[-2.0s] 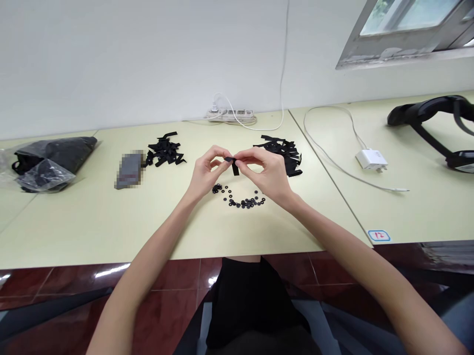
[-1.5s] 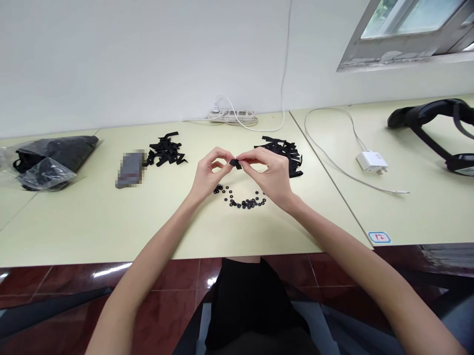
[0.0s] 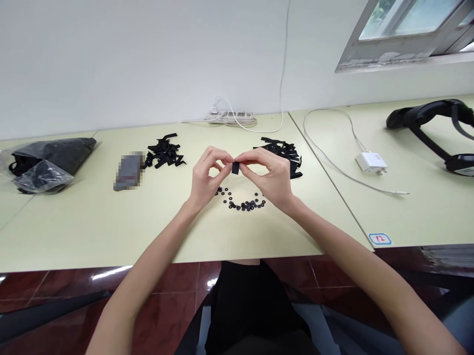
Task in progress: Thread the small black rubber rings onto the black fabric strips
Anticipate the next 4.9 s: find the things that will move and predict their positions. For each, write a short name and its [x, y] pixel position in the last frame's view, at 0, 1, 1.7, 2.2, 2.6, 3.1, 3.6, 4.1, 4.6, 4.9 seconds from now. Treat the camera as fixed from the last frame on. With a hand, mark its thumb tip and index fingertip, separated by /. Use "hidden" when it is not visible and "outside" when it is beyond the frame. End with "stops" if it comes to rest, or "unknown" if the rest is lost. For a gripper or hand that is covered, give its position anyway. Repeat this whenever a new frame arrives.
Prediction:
black fabric strip: [236, 168] [236, 168] [236, 167] [237, 160] [238, 161] [236, 159] [235, 161] [187, 148] [170, 152] hidden
black fabric strip: hidden hidden hidden hidden hidden hidden hidden hidden [278, 151] [249, 156]
left hand: [233, 164]/[232, 164] [235, 163]/[234, 164] [233, 157]/[232, 165] [237, 162]/[233, 163] [235, 166]/[237, 164] [234, 160]/[229, 159] [232, 161]/[227, 159] [190, 150]/[188, 147] [179, 154]/[170, 144] [221, 157]/[221, 153]
right hand: [241, 163]/[235, 165] [240, 163]/[235, 163] [236, 162]/[238, 165] [238, 156]/[241, 161] [238, 160]/[240, 160] [243, 159]/[244, 158] [244, 159]/[244, 158] [273, 141]/[270, 142] [273, 151]/[271, 154] [252, 153]/[252, 154]

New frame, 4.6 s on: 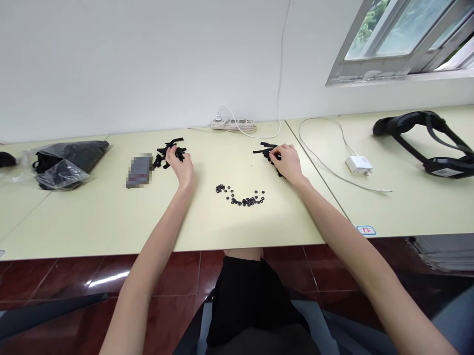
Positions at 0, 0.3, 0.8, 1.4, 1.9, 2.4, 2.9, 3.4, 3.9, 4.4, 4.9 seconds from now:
black fabric strip: [276, 155] [250, 158] [238, 168] [242, 166] [223, 154] [217, 152] [224, 151] [226, 163] [237, 163] [240, 165] [240, 156]
left hand: [187, 156]/[179, 147] [225, 158]/[225, 155] [237, 166]/[235, 166] [242, 171]/[242, 167] [229, 158]/[230, 163] [222, 154]/[225, 158] [229, 155]/[234, 160] [233, 158]/[233, 157] [242, 166]/[243, 155] [245, 168]/[245, 155] [242, 163]/[236, 150]
right hand: [271, 154]/[269, 157] [252, 155]/[253, 157] [241, 167]/[243, 162] [244, 159]/[242, 158] [247, 163]/[244, 163] [227, 197]/[228, 201] [232, 169]/[234, 175] [240, 161]/[242, 162] [239, 162]/[241, 162] [238, 163]/[243, 163] [241, 160]/[243, 161]

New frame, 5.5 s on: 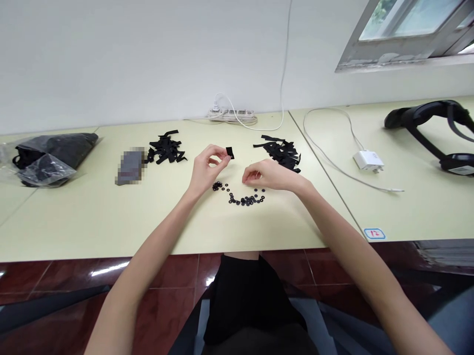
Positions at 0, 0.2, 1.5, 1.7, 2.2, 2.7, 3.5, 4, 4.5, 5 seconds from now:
black fabric strip: [230, 153] [232, 154] [237, 165] [237, 163] [235, 164] [235, 162] [238, 161] [232, 156] [235, 157] [236, 155]
left hand: [232, 157]/[228, 159] [233, 159]/[229, 160] [239, 164]/[233, 165] [240, 164]/[232, 166] [239, 163]/[231, 164] [240, 162]/[231, 168] [236, 155]/[234, 163] [237, 160]/[235, 163] [240, 163]/[238, 159] [237, 158]/[235, 158]
right hand: [249, 183]/[246, 186] [242, 188]/[237, 193] [237, 165]/[238, 164] [237, 163]/[239, 166] [235, 162]/[237, 164] [235, 161]/[241, 164] [239, 156]/[239, 154] [237, 159]/[239, 158] [243, 159]/[241, 159] [243, 150]/[241, 155]

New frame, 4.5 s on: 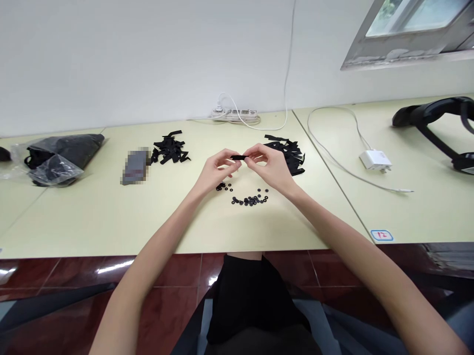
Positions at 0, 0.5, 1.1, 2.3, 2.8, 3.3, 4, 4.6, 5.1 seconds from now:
black fabric strip: [238, 158] [239, 155] [241, 159] [238, 158] [176, 150] hidden hidden hidden hidden
black fabric strip: hidden hidden hidden hidden hidden hidden [281, 140] [240, 165] [226, 160]
left hand: [244, 163]/[241, 160] [240, 158]/[238, 158] [240, 160]/[236, 157] [236, 155]/[232, 161] [172, 146]/[174, 146] [186, 141]/[184, 142] [222, 155]/[225, 154] [241, 164]/[239, 161] [229, 156]/[229, 155]
right hand: [246, 160]/[245, 160] [246, 150]/[244, 156] [245, 156]/[245, 155] [245, 159]/[244, 159] [284, 146]/[279, 145] [282, 152]/[277, 150] [279, 143]/[277, 140] [239, 165]/[240, 163] [239, 179]/[238, 178]

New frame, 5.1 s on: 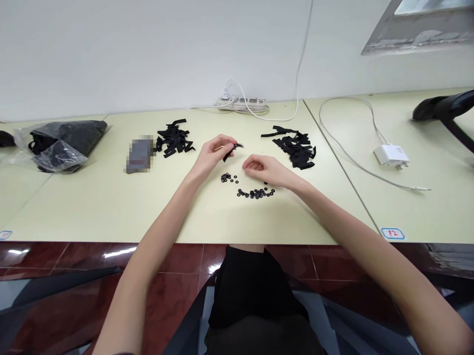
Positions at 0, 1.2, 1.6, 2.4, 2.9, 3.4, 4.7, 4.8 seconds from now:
black fabric strip: [232, 150] [241, 152] [246, 151] [251, 152] [251, 151] [257, 145] [241, 148] [242, 148]
left hand: [235, 146]/[235, 145] [243, 152]/[245, 146] [249, 156]/[252, 144] [252, 160]/[256, 139] [252, 158]/[257, 137] [251, 151]/[249, 134] [242, 148]/[239, 148] [241, 148]/[239, 148]
right hand: [245, 171]/[243, 170] [246, 156]/[249, 152] [249, 151]/[251, 149] [249, 149]/[248, 149] [249, 147]/[251, 147] [258, 143]/[256, 148] [245, 165]/[243, 164] [242, 177]/[240, 179]

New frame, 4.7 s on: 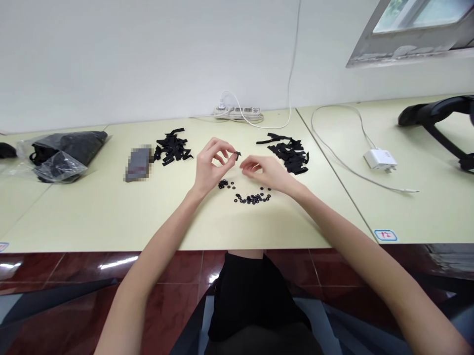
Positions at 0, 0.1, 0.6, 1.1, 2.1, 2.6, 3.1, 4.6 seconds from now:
black fabric strip: [237, 155] [238, 155] [249, 166] [246, 162] [245, 157] [245, 159] [243, 163] [240, 157]
left hand: [238, 155]/[235, 155] [237, 155]/[235, 155] [244, 164]/[246, 166] [241, 161]/[244, 161] [242, 159]/[241, 160] [244, 158]/[242, 157] [245, 160]/[241, 161] [242, 151]/[246, 161]
right hand: [242, 171]/[240, 170] [239, 183]/[237, 185] [234, 185]/[235, 189] [249, 152]/[251, 151] [248, 158]/[242, 158] [250, 156]/[242, 158] [249, 160]/[243, 161] [244, 158]/[242, 161]

